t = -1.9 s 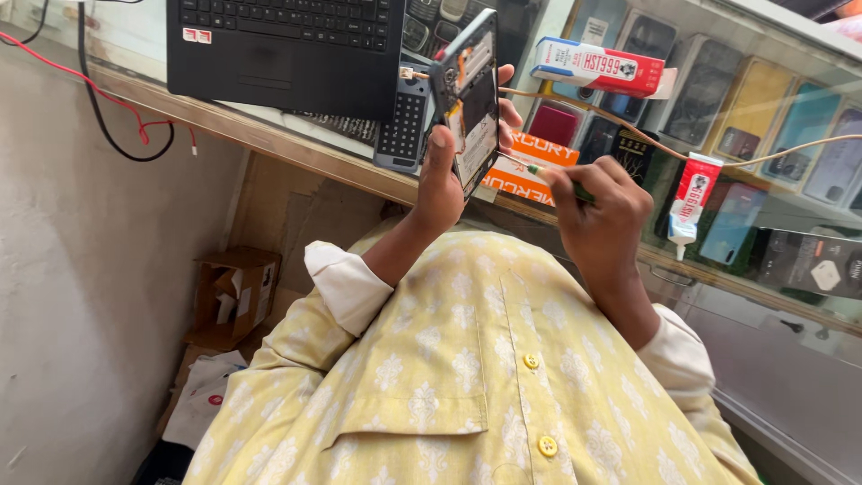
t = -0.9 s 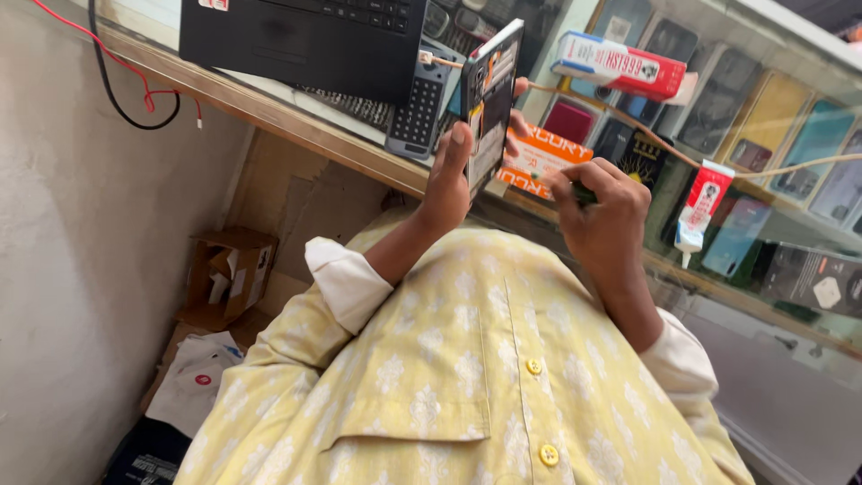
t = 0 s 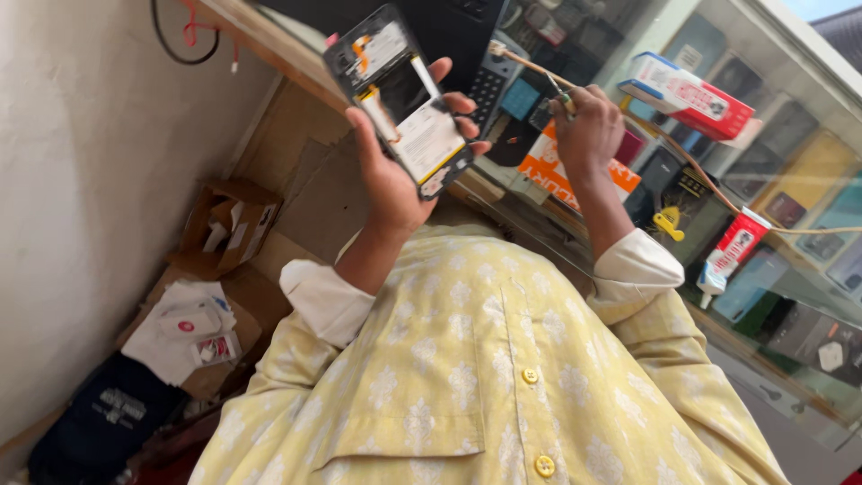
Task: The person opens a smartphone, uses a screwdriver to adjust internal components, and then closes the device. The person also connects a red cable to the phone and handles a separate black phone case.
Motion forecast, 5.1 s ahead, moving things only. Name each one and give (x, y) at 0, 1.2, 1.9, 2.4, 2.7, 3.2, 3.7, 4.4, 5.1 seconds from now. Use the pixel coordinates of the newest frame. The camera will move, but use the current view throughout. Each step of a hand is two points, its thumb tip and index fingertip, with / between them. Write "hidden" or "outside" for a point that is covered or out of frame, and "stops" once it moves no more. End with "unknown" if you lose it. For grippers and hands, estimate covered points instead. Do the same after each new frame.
black smartphone with open back: (400, 102) (506, 83) (491, 76) (494, 80) (495, 80) (523, 91) (524, 97) (514, 97) (431, 76)
green screwdriver: (564, 98) (594, 210) (626, 185) (591, 211) (588, 207) (589, 201) (585, 201) (572, 197) (589, 153)
left hand: (337, 112)/(440, 68) (440, 60)/(555, 44) (430, 66)/(544, 27) (438, 79)/(547, 31) (437, 83)/(540, 32) (488, 128)/(558, 53) (491, 138)/(565, 69) (484, 125)/(544, 73) (399, 87)/(465, 45)
right hand: (551, 96)/(562, 100) (556, 169)/(563, 159) (627, 187)/(635, 161) (587, 214)/(603, 203) (582, 212)/(600, 199) (590, 208)/(602, 203) (595, 189)/(603, 195) (572, 190)/(581, 187) (589, 163)/(586, 147)

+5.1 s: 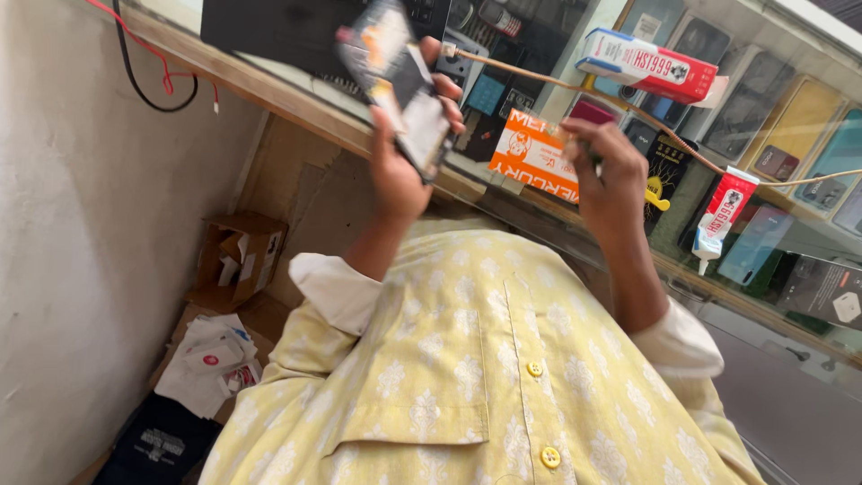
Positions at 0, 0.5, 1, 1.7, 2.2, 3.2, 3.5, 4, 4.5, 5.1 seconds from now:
black smartphone with open back: (399, 89) (356, 126) (362, 125) (479, 79) (507, 78) (513, 82) (522, 84) (518, 74) stops
green screwdriver: (571, 137) (499, 109) (478, 114) (530, 191) (534, 212) (558, 195) (577, 182) (545, 209) (572, 192) (580, 181)
left hand: (368, 105)/(428, 54) (305, 137)/(383, 82) (306, 133)/(388, 80) (409, 65)/(511, 28) (434, 62)/(547, 30) (449, 58)/(558, 36) (457, 58)/(562, 40) (449, 58)/(561, 25) (449, 56)/(556, 25) (457, 57)/(562, 20)
right hand: (573, 147)/(567, 132) (484, 114)/(488, 106) (473, 118)/(473, 106) (507, 169)/(507, 161) (515, 175)/(513, 164) (532, 178)/(528, 166) (534, 158)/(542, 157) (514, 176)/(525, 162) (538, 160)/(535, 147) (540, 151)/(547, 149)

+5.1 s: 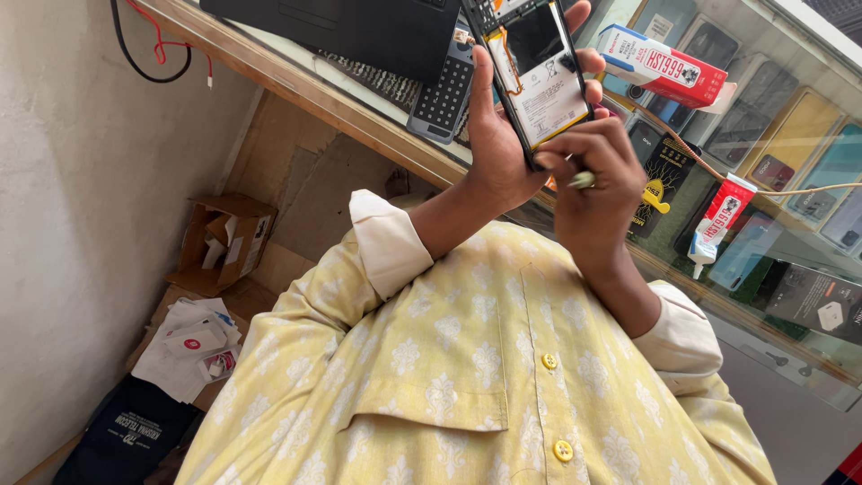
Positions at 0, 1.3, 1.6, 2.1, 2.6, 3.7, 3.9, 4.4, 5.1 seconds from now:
black smartphone with open back: (529, 67) (507, 60) (499, 64) (494, 67) (493, 70) (493, 59) (495, 60) (527, 76) (534, 78)
green screwdriver: (582, 179) (611, 145) (607, 151) (602, 158) (597, 161) (648, 141) (676, 157) (591, 191) (599, 181)
left hand: (466, 46)/(574, 15) (448, 93)/(551, 37) (447, 115)/(529, 20) (447, 129)/(522, 20) (445, 131)/(523, 10) (413, 51)/(525, 20) (418, 49)/(528, 24) (454, 50)/(576, 21) (463, 47)/(585, 26)
right hand: (544, 148)/(551, 145) (560, 153)/(557, 141) (559, 154)/(557, 142) (547, 169)/(548, 153) (539, 174)/(543, 160) (655, 151)/(641, 119) (680, 166)/(697, 151) (587, 194)/(611, 181) (596, 179)/(617, 173)

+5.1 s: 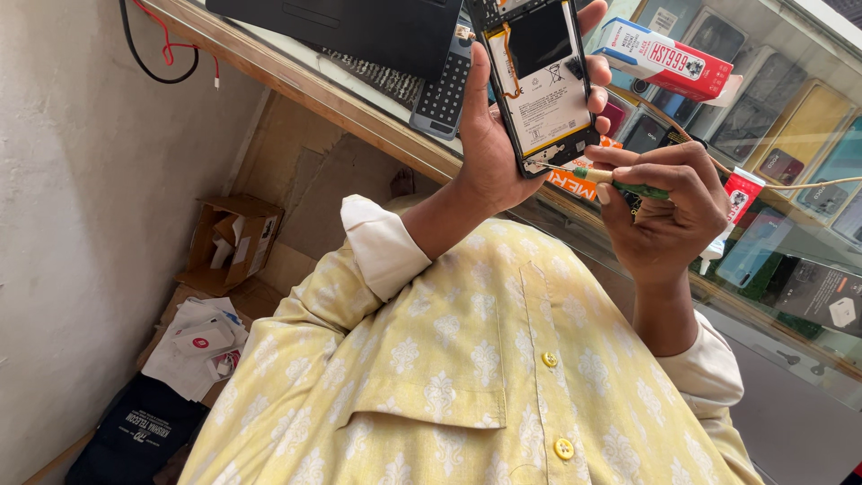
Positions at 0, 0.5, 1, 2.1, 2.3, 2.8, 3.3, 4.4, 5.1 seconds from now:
black smartphone with open back: (537, 73) (537, 71) (536, 70) (512, 73) (507, 72) (508, 69) (508, 74) (485, 92) (508, 92)
green screwdriver: (603, 176) (604, 174) (602, 179) (582, 182) (581, 179) (575, 186) (568, 184) (613, 126) (610, 121)
left hand: (465, 43)/(588, 19) (465, 42)/(587, 14) (473, 46)/(586, 17) (475, 102)/(544, 33) (472, 99)/(543, 31) (478, 105)/(534, 31) (476, 103)/(525, 31) (473, 107)/(506, 51) (510, 113)/(533, 46)
right hand: (600, 174)/(622, 168) (600, 170)/(617, 163) (596, 176)/(611, 168) (577, 188)/(600, 177) (576, 195)/(596, 186) (580, 193)/(590, 174) (567, 186)/(572, 179) (605, 136)/(614, 121) (599, 120)/(615, 98)

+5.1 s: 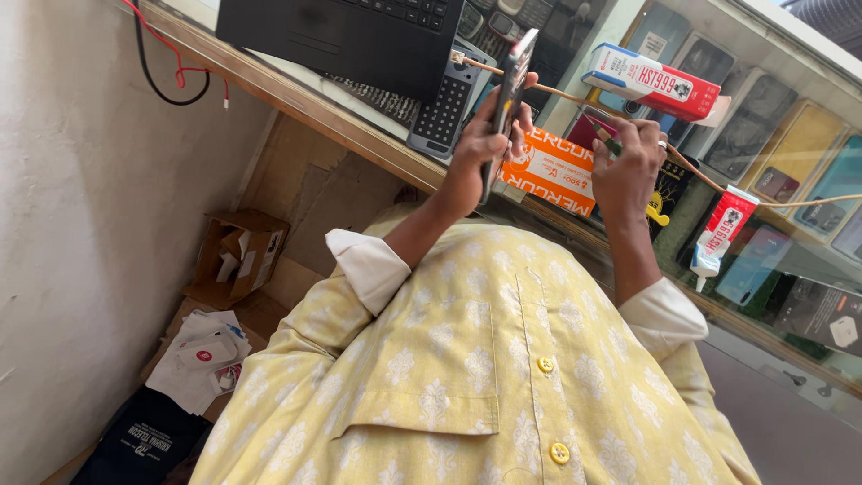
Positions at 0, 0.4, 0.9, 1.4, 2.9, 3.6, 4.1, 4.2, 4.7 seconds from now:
black smartphone with open back: (506, 113) (552, 108) (556, 127) (470, 125) (61, 157) (292, 53) (461, 26) (473, 17) outside
red charging cable: (176, 54) (176, 54) (176, 54) (176, 54) (85, 18) (155, 18) (248, 14) outside outside
left hand: (507, 134)/(530, 70) (566, 133)/(528, 76) (513, 110)/(528, 98) (399, 86)/(483, 115) outside/(71, 118) (200, 7)/(330, 37) outside outside outside
right hand: (597, 139)/(612, 118) (596, 126)/(540, 103) (605, 125)/(526, 115) (510, 104)/(437, 132) (51, 22)/(52, 9) (379, 194)/(379, 201) (552, 236)/(550, 223) (587, 213)/(590, 190) (558, 109)/(567, 64)

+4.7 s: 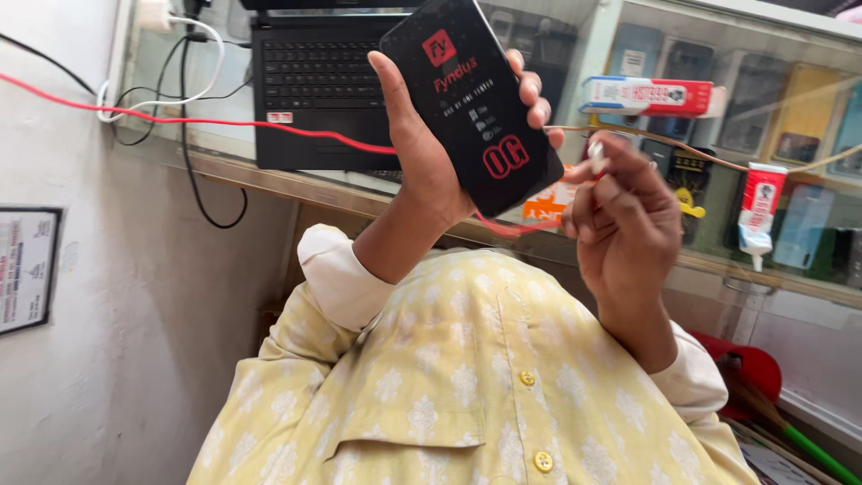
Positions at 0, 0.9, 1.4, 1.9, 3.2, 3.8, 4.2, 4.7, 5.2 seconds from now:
black smartphone with open back: (471, 105) (400, 109) (413, 120) (412, 149) (392, 168) (420, 158) (437, 143) (438, 134) (447, 148)
red charging cable: (276, 127) (235, 151) (232, 91) (260, 162) (252, 161) (267, 155) (265, 167) (294, 120) (294, 137)
left hand: (367, 58)/(506, 69) (297, 95)/(420, 75) (312, 106)/(443, 91) (333, 118)/(442, 127) (321, 145)/(414, 141) (352, 128)/(446, 127) (390, 122)/(453, 116) (440, 139)/(447, 112) (402, 150)/(483, 107)
right hand: (612, 183)/(607, 146) (497, 196)/(503, 186) (511, 192)/(515, 189) (615, 377)/(631, 379) (467, 180)/(469, 177) (477, 206)/(475, 206) (495, 183)/(499, 181) (456, 218)/(454, 212) (522, 192)/(524, 193)

